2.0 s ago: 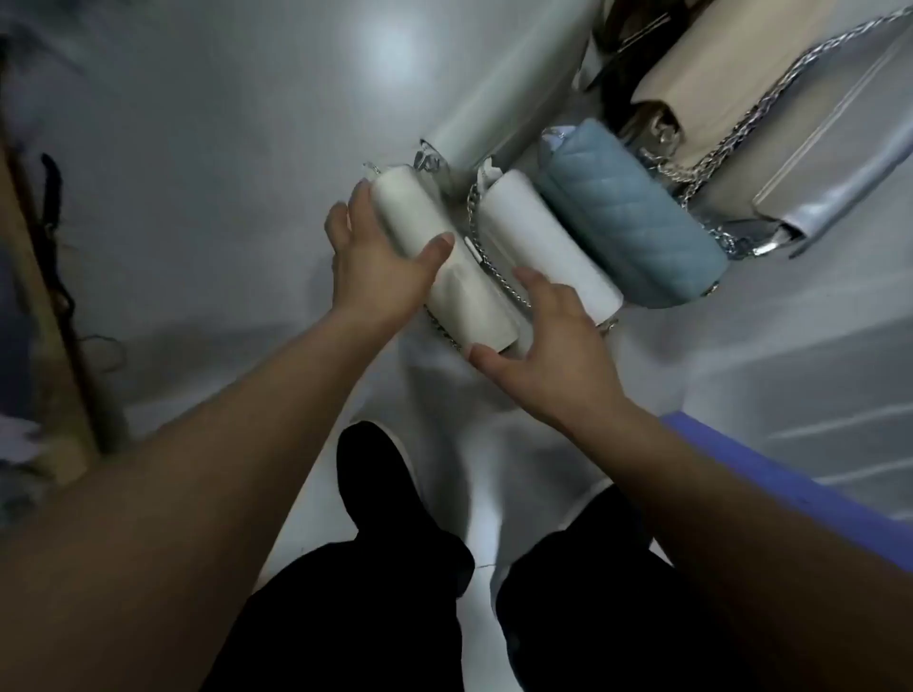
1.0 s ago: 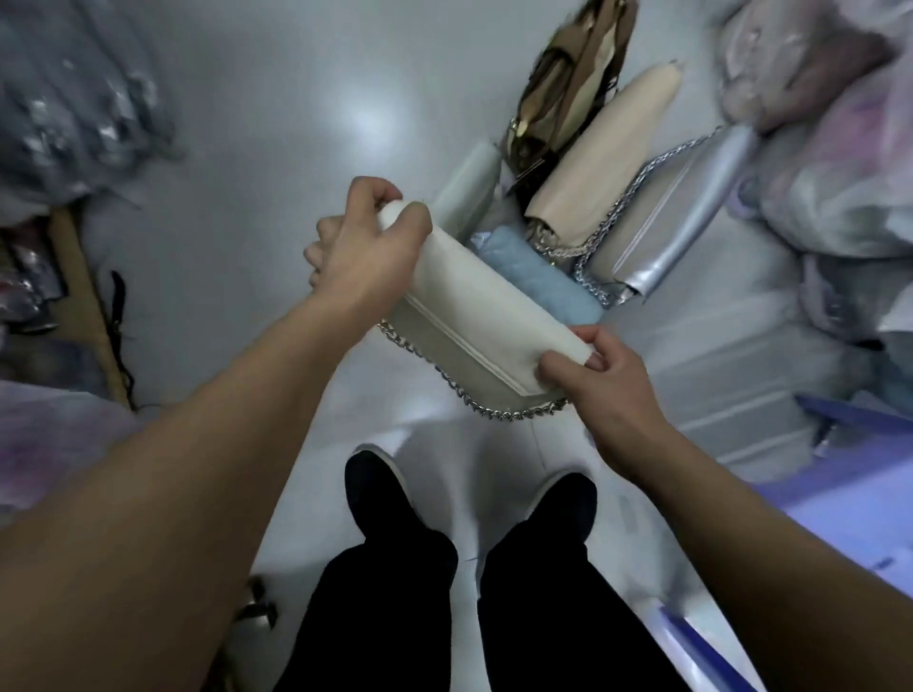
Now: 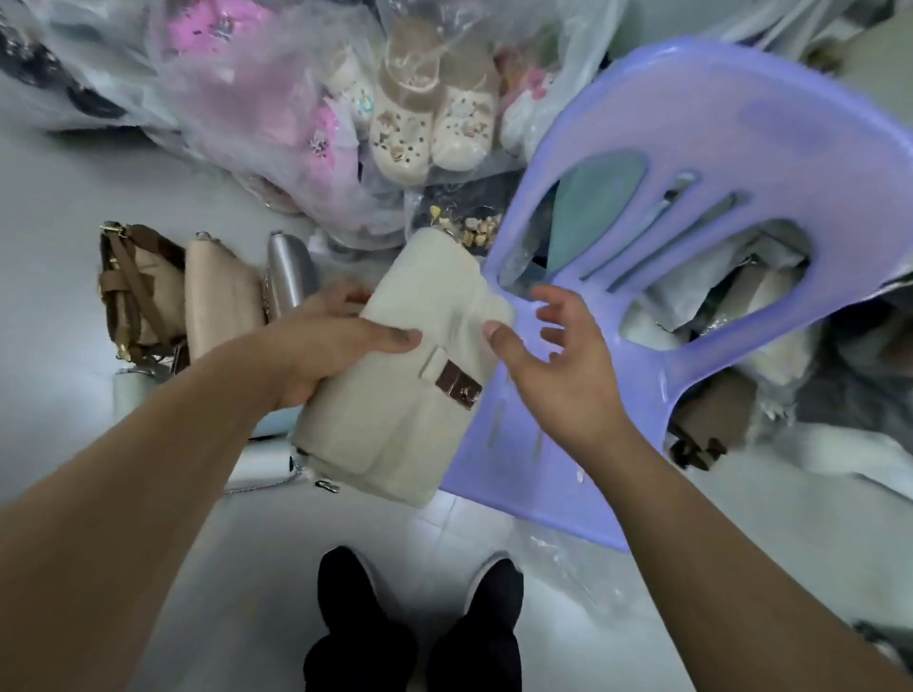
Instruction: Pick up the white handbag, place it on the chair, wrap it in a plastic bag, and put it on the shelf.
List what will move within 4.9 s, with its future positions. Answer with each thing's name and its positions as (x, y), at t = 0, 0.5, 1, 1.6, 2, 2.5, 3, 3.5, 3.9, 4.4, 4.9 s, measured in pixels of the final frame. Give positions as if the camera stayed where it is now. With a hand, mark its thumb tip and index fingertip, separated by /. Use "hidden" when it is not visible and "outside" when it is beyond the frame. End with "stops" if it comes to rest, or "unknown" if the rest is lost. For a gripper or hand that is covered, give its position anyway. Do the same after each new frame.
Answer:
cream handbag with rectangular clasp: (407, 368) (592, 435) (585, 422) (573, 420) (573, 420) (573, 420) (573, 420) (573, 420) (573, 420) (573, 422) (592, 428)
clear plastic bag: (578, 571) (578, 571) (578, 571) (578, 571) (578, 571) (584, 476) (621, 503) (674, 459) (389, 398) (340, 437) (395, 400)
left hand: (420, 338)/(401, 304) (606, 395)/(591, 374) (589, 390)/(579, 373) (760, 583)/(780, 582) (645, 556)/(655, 553) (645, 538)/(648, 534) (726, 576)/(701, 542) (788, 444)/(788, 404) (584, 379)/(551, 363) (421, 419)/(427, 425) (417, 405)/(435, 366)
right hand: (490, 321)/(524, 290) (651, 415)/(652, 427) (646, 434)/(647, 435) (655, 541)/(653, 538) (602, 538)/(619, 510) (606, 545)/(608, 537) (711, 583)/(721, 591) (862, 525)/(877, 521) (648, 429)/(641, 405) (568, 419)/(586, 361) (590, 439)/(617, 399)

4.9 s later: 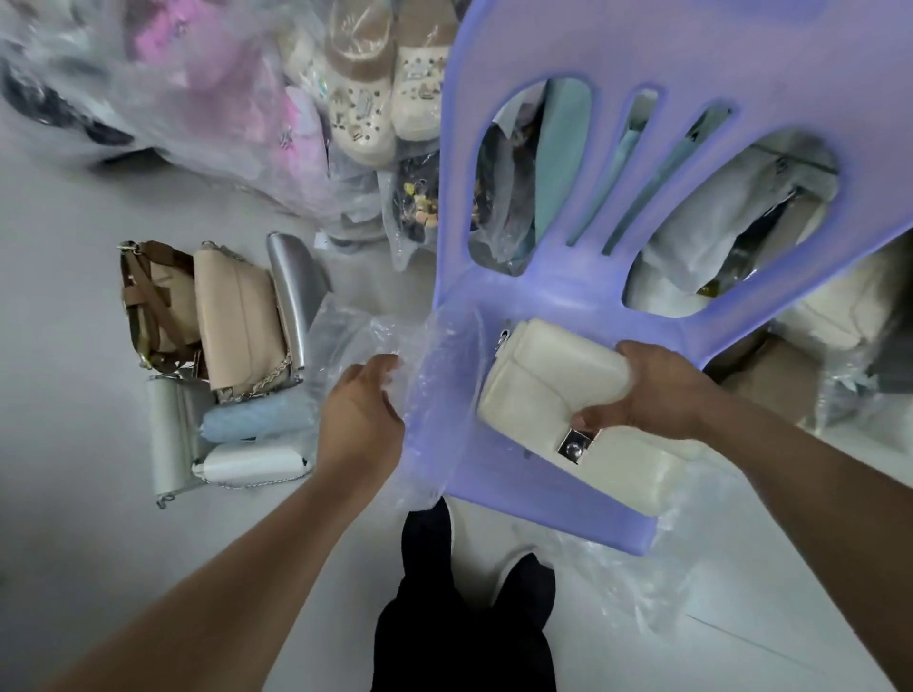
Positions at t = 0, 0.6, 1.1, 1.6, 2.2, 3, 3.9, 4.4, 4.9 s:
cream handbag with rectangular clasp: (578, 414) (572, 425) (547, 437) (519, 410) (498, 392) (551, 347) (546, 373) (539, 378) (532, 395)
clear plastic bag: (385, 392) (405, 390) (393, 313) (355, 283) (368, 273) (434, 236) (495, 250) (548, 282) (530, 334)
left hand: (369, 398)/(391, 355) (414, 349)/(436, 338) (497, 346)/(528, 332) (482, 372)/(517, 336) (410, 334)/(424, 329) (553, 400)/(532, 389) (523, 454)/(531, 402) (521, 432)/(515, 358) (489, 468)/(487, 425)
right hand: (569, 427)/(607, 378) (572, 443)/(601, 396) (527, 453)/(579, 367) (500, 420)/(536, 320) (496, 417)/(578, 365) (549, 406)/(586, 346) (558, 391)/(585, 328) (533, 436)/(563, 367) (533, 459)/(570, 373)

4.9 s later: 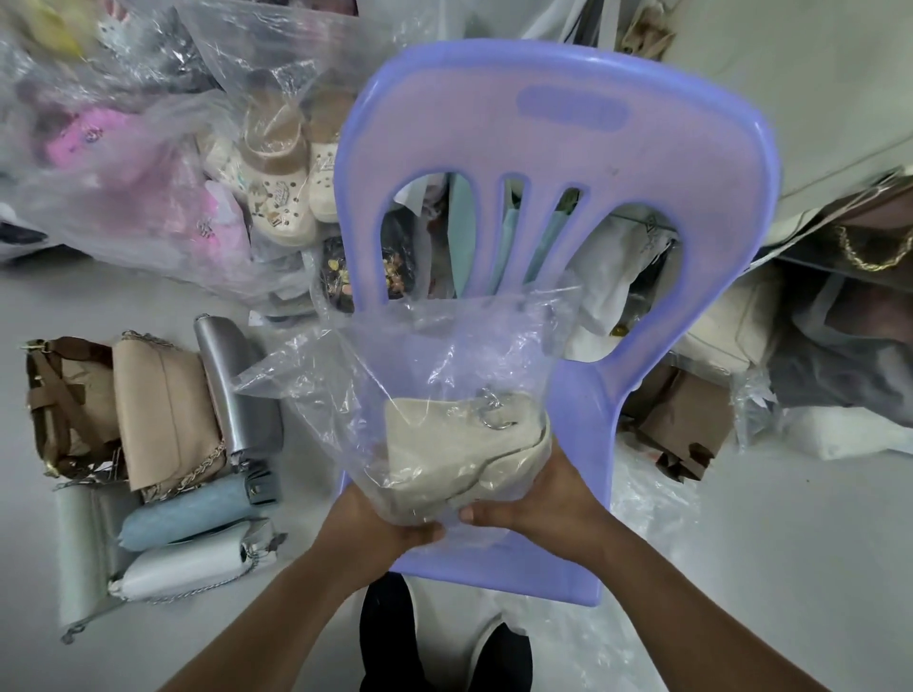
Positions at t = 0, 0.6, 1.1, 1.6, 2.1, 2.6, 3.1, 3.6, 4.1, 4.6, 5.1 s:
cream handbag with rectangular clasp: (464, 454) (467, 452) (481, 397) (470, 351) (498, 444) (514, 392) (508, 357) (501, 381) (508, 401) (485, 409) (482, 408)
clear plastic bag: (435, 399) (449, 412) (468, 368) (466, 324) (493, 425) (520, 410) (514, 363) (495, 347) (509, 363) (491, 386) (482, 387)
left hand: (427, 537)/(421, 492) (451, 533)/(438, 478) (465, 467)/(446, 421) (459, 389)/(440, 362) (485, 388)/(481, 455) (474, 322)/(440, 401) (473, 315)/(424, 288) (323, 243)/(347, 265) (491, 328)/(421, 293) (386, 324)/(400, 319) (328, 291)/(339, 319)
right hand: (468, 521)/(497, 427) (463, 522)/(481, 477) (482, 469)/(497, 423) (478, 404)/(476, 398) (532, 409)/(507, 465) (571, 354)/(573, 391) (575, 359)/(587, 307) (603, 322)/(583, 333) (604, 288)/(561, 308) (595, 341)/(559, 333) (566, 363)/(549, 324)

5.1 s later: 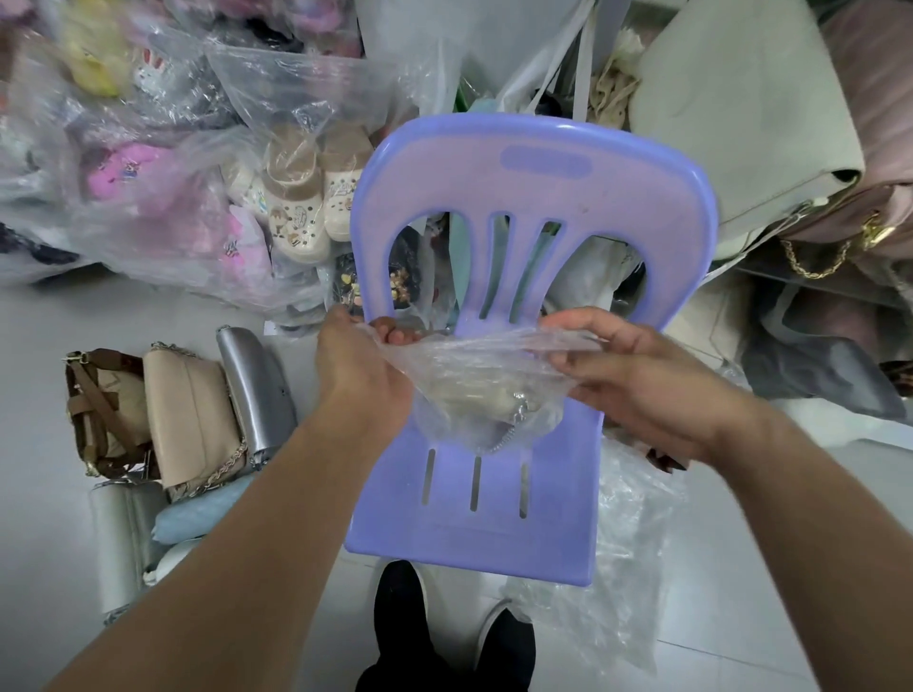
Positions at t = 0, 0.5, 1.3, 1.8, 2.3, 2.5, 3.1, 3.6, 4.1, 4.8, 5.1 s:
cream handbag with rectangular clasp: (482, 399) (489, 389) (504, 401) (502, 414) (499, 427) (499, 424) (501, 438) (494, 414) (493, 401) (537, 403) (491, 406)
clear plastic bag: (482, 382) (490, 364) (502, 383) (501, 340) (500, 402) (500, 406) (504, 429) (482, 420) (483, 412) (537, 406) (494, 407)
left hand: (353, 306)/(364, 329) (431, 295)/(430, 298) (456, 315)/(477, 321) (509, 371)/(522, 349) (505, 385)/(479, 336) (493, 389)/(498, 377) (507, 388)/(518, 364) (511, 351)/(512, 342) (443, 361)/(453, 362) (560, 469)/(513, 380) (488, 389)/(454, 367)
right hand: (548, 361)/(534, 330) (548, 320)/(545, 349) (554, 337)/(563, 312) (458, 338)/(456, 364) (507, 330)/(500, 319) (493, 360)/(469, 326) (524, 379)/(530, 381) (533, 369)/(544, 381) (538, 401)/(563, 425) (562, 362)/(562, 393) (611, 366)/(589, 390)

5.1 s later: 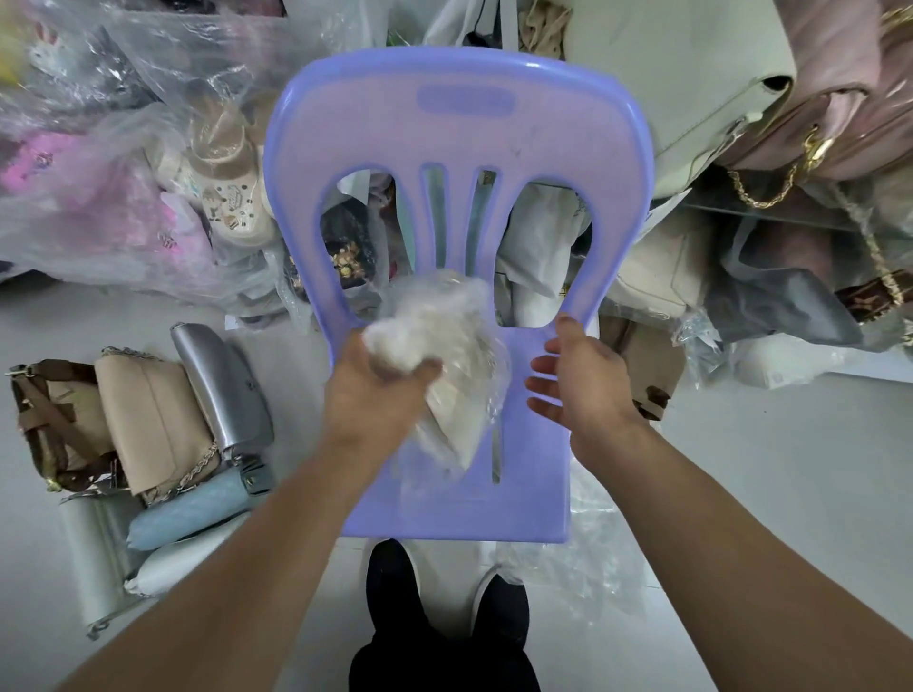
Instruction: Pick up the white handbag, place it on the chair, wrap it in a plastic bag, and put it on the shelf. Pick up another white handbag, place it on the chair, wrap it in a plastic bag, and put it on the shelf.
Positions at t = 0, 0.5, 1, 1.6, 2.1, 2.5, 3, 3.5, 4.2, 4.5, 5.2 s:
cream handbag with rectangular clasp: (439, 371) (452, 323) (496, 379) (690, 82) hidden hidden hidden outside outside outside hidden
clear plastic bag: (442, 371) (455, 319) (493, 382) (684, 72) hidden hidden hidden outside outside outside hidden
left hand: (434, 353)/(397, 335) (462, 372)/(420, 327) (378, 355)/(374, 346) outside unknown
right hand: (559, 316)/(541, 345) (500, 284)/(473, 332) (530, 395)/(533, 383) outside unknown

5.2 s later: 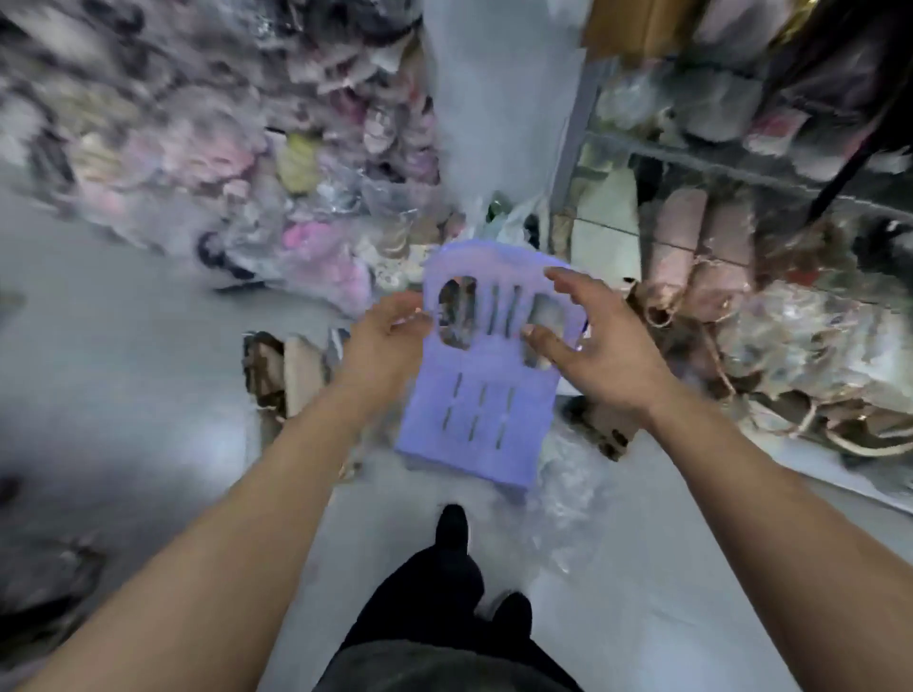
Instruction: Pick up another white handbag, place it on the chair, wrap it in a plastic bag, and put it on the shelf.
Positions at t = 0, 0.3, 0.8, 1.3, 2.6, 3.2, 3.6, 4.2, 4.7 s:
greenish-white handbag with silver logo: hidden hidden (202, 432) (202, 432) (211, 424) (289, 369) (425, 386) (478, 406) (481, 405)
left hand: (422, 322)/(426, 307) (218, 413)/(222, 404) (155, 441)/(158, 439) (236, 476)/(231, 477) (192, 426)/(183, 432) (280, 363)/(275, 376) (413, 389)/(409, 409) (456, 407)/(436, 411) (527, 421)/(527, 414)
right hand: (529, 328)/(548, 271) (336, 396)/(345, 341) (218, 405)/(226, 371) (265, 452)/(266, 432) (241, 425)/(243, 422) (323, 359)/(347, 374) (456, 378)/(476, 382) (503, 406)/(521, 398) (563, 426)/(576, 427)

